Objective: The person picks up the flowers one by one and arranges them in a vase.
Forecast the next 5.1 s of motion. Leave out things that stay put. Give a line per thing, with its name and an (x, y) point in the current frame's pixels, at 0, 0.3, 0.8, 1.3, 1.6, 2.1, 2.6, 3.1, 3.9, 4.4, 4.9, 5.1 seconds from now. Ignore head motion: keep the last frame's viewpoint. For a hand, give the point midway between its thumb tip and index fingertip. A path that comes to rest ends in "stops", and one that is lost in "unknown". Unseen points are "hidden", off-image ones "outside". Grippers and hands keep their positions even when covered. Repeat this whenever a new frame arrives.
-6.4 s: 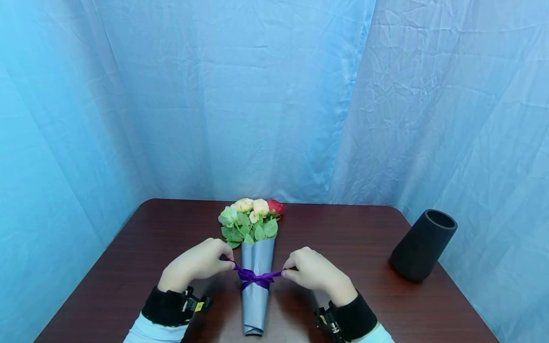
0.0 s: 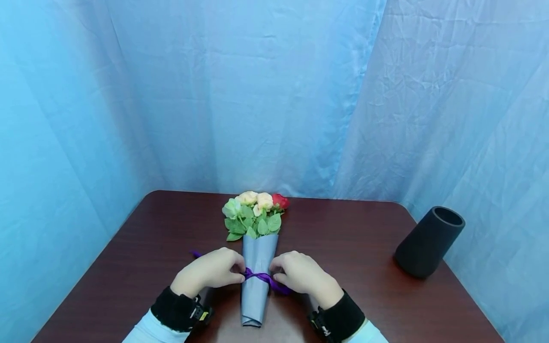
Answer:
left hand: (246, 277) (247, 280) (251, 280) (252, 278) (250, 276) (242, 276) (249, 277) (251, 278) (244, 272) (239, 266) (236, 258) (235, 255)
right hand: (274, 275) (269, 278) (265, 278) (264, 277) (266, 276) (274, 274) (267, 275) (268, 276) (276, 273) (284, 270) (292, 266) (296, 264)

